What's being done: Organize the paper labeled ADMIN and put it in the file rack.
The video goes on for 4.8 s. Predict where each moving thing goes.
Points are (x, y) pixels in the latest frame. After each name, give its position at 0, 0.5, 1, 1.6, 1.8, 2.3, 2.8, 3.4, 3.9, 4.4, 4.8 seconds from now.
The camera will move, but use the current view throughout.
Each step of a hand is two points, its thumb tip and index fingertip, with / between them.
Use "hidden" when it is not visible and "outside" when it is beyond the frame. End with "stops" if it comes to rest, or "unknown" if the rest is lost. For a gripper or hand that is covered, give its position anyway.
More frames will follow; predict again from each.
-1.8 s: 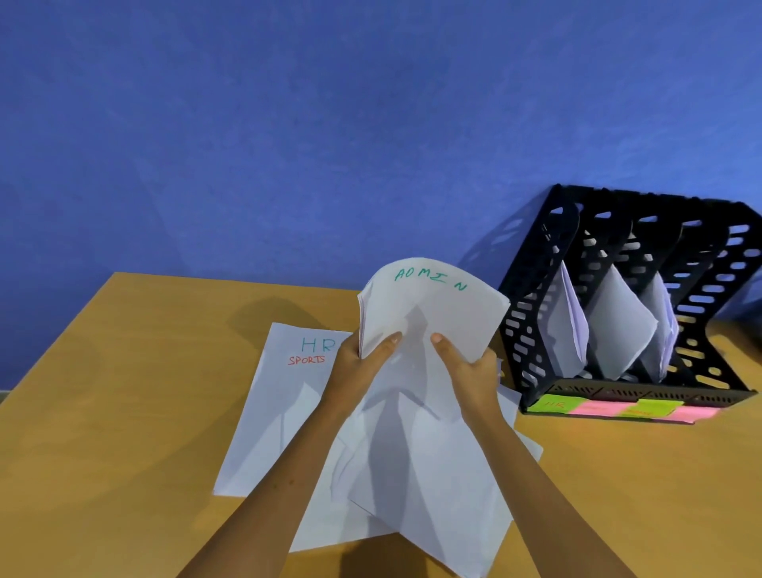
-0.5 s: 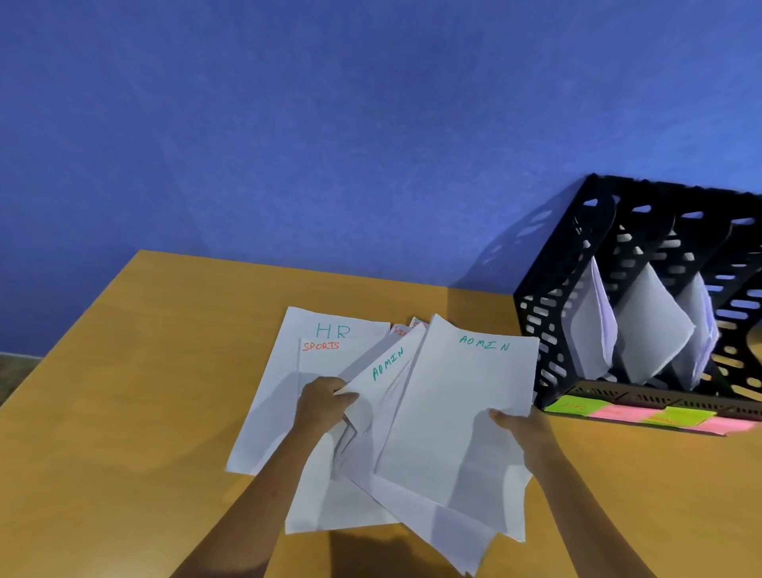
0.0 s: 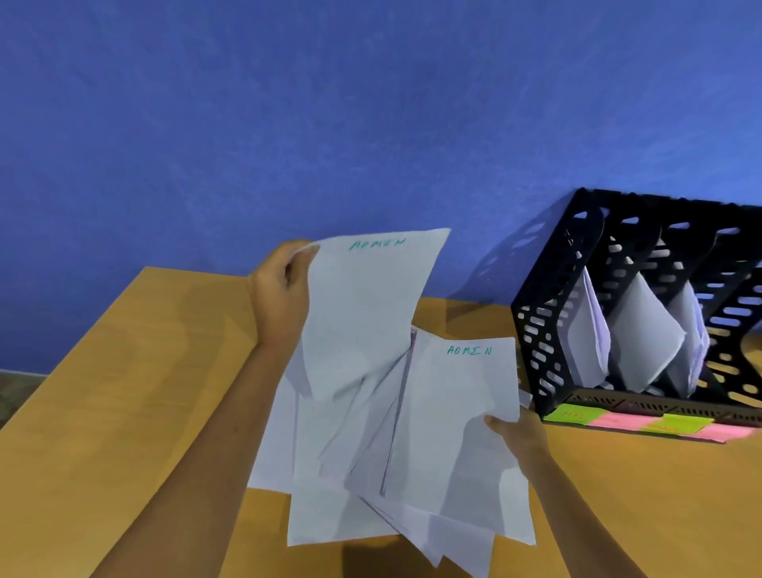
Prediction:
white paper labeled ADMIN: (363, 310) (426, 376) (421, 419) (426, 322) (429, 340) (482, 318) outside outside outside (754, 345) (734, 345)
left hand: (310, 247)/(318, 248) (355, 251)/(344, 275) (355, 312)/(333, 292) (410, 321)/(404, 314) (410, 349)/(398, 342) (444, 304)/(437, 286) (579, 315)/(571, 327) (590, 352)/(569, 348) (587, 355)/(560, 357) (571, 359)/(543, 355) (435, 401)/(411, 376)

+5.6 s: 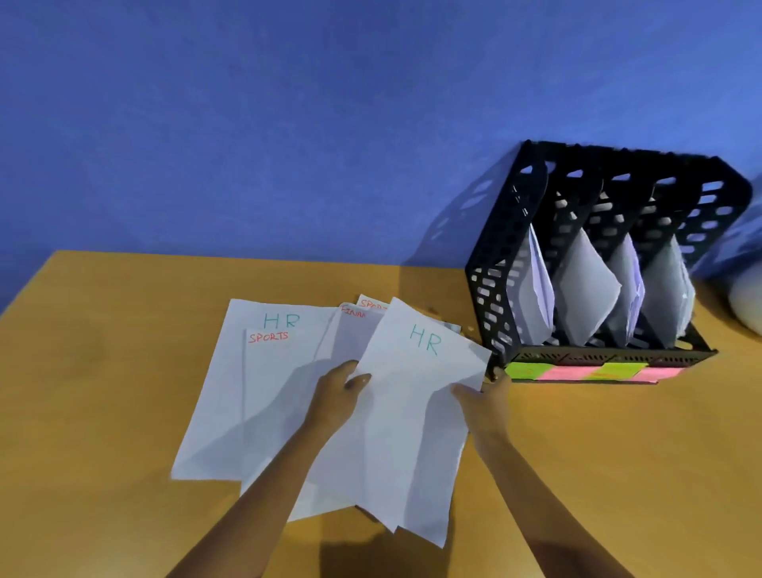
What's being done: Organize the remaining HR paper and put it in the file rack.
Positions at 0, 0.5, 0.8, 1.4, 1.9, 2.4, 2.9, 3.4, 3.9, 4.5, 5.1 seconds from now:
white paper labeled HR: (411, 411) (444, 458) (428, 443) (368, 387) (352, 407) (353, 407) hidden hidden hidden hidden hidden
white paper labeled HR: (224, 393) (224, 393) (224, 393) (224, 393) (235, 404) (243, 262) (360, 401) (365, 380) (383, 264) (386, 285) (405, 316)
left hand: (366, 374)/(362, 368) (353, 378)/(328, 354) (350, 377)/(335, 361) (330, 363)/(332, 347) (229, 386)/(222, 393) (149, 261)/(159, 265) (289, 376)/(287, 382) (310, 325)/(305, 324) (352, 284)/(336, 259) (357, 283)/(347, 272) (371, 280)/(362, 273)
right hand: (454, 386)/(479, 368) (516, 422)/(513, 425) (492, 403)/(488, 400) (420, 360)/(418, 350) (403, 387)/(400, 379) (402, 382)/(401, 376) (410, 360)/(400, 366) (413, 346)/(404, 338) (399, 287)/(409, 276) (413, 293)/(415, 291) (462, 309)/(447, 276)

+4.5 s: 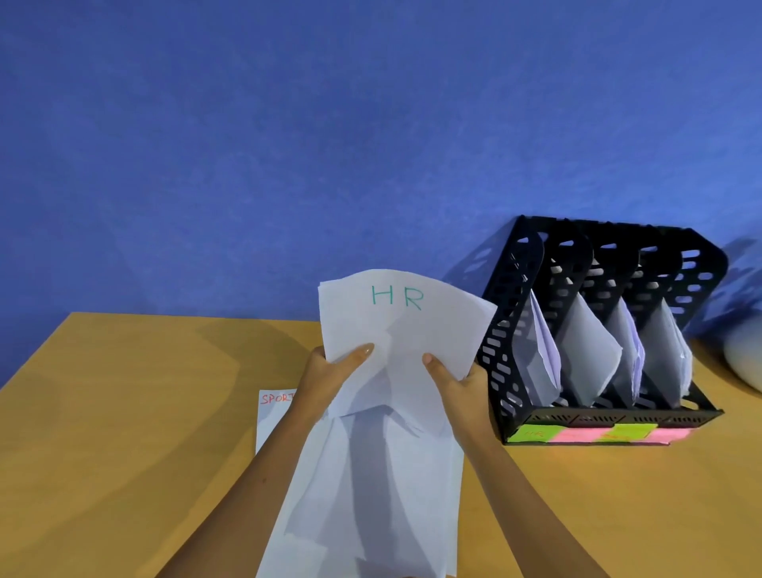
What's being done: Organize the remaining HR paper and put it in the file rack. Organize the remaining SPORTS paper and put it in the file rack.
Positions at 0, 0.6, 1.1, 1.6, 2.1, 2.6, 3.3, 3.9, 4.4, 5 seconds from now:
white paper labeled HR: (399, 348) (417, 378) (478, 387) (488, 370) (576, 296) (556, 295) (536, 345) (537, 352) stops
left hand: (372, 347)/(362, 336) (385, 343)/(375, 337) (462, 316)/(448, 305) (510, 315)/(497, 309) (629, 237)/(610, 227) (578, 250)/(561, 240) (537, 291)/(540, 304) (359, 427)/(348, 412) (346, 438)/(337, 427) (353, 438)/(356, 430)
right hand: (426, 357)/(429, 356) (474, 372)/(459, 341) (521, 395)/(513, 360) (522, 324)/(557, 281) (619, 294)/(609, 282) (621, 301)/(621, 293) (582, 299)/(572, 311) (454, 419)/(445, 408) (440, 454)/(448, 430) (437, 439)/(447, 446)

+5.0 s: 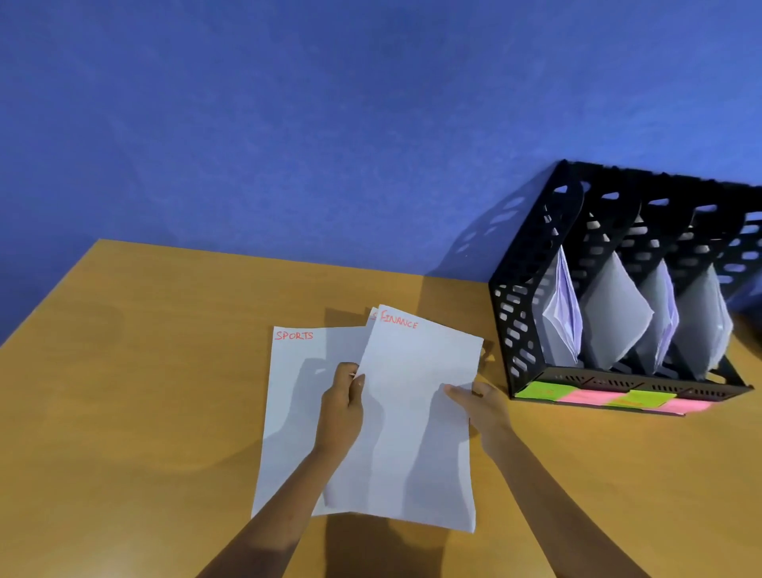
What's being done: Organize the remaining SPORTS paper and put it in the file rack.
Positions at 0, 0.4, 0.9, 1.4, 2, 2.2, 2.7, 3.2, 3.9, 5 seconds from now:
white paper labeled SPORTS: (300, 417) (300, 417) (300, 417) (254, 434) (218, 323) (263, 343) hidden hidden hidden hidden
white paper labeled SPORTS: (370, 322) (372, 379) (351, 400) (316, 414) (301, 283) (354, 299) (416, 273) (424, 302) (439, 312) (662, 359)
white paper labeled FINANCE: (411, 417) (434, 428) (431, 433) (423, 400) (420, 407) (433, 411) stops
left hand: (361, 378)/(364, 371) (360, 371)/(344, 363) (333, 371)/(323, 378) (263, 389)/(252, 379) (241, 251)/(242, 240) (294, 259)/(296, 249) (384, 271)/(387, 266) (414, 292)/(404, 286) (387, 259)/(385, 256) outside/(743, 276)
right hand: (444, 387)/(453, 395) (485, 398)/(484, 405) (480, 398)/(474, 395) (465, 365)/(466, 356) (426, 337)/(462, 316) (428, 286)/(412, 291) (449, 287)/(447, 285) (448, 317)/(450, 315) (500, 347)/(482, 288) (658, 291)/(654, 274)

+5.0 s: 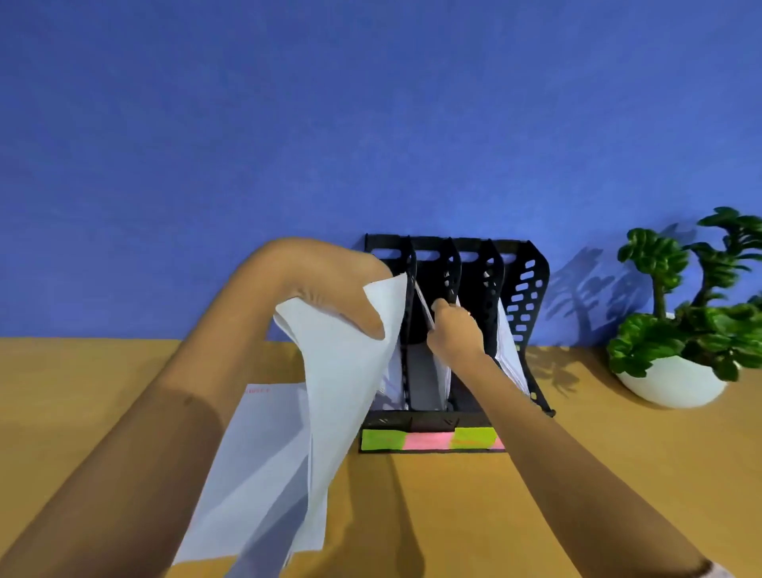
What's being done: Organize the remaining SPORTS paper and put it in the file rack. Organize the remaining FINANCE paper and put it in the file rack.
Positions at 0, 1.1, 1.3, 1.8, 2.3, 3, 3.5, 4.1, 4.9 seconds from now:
white paper labeled HR: (391, 379) (391, 379) (391, 379) (379, 349) (374, 340) stops
white paper labeled SPORTS: (343, 381) (435, 342) (431, 343) (424, 354) stops
white paper labeled FINANCE: (256, 471) (256, 471) (256, 471) (256, 471) (266, 464) (259, 435) (291, 407) (354, 440) (524, 330)
left hand: (385, 329)/(386, 309) (427, 302)/(425, 314) (421, 300)/(424, 318) (363, 279)/(376, 279) (212, 470)/(200, 463) (223, 427)/(232, 431) (232, 330)/(240, 344) (353, 375)/(339, 361) (527, 256)/(512, 243)
right hand: (441, 331)/(438, 317) (455, 324)/(453, 323) (446, 330)/(442, 333) (392, 315)/(381, 308) (309, 456)/(307, 426) (298, 420)/(320, 397) (342, 378)/(325, 359) (430, 343)/(421, 341) (526, 333)/(530, 338)

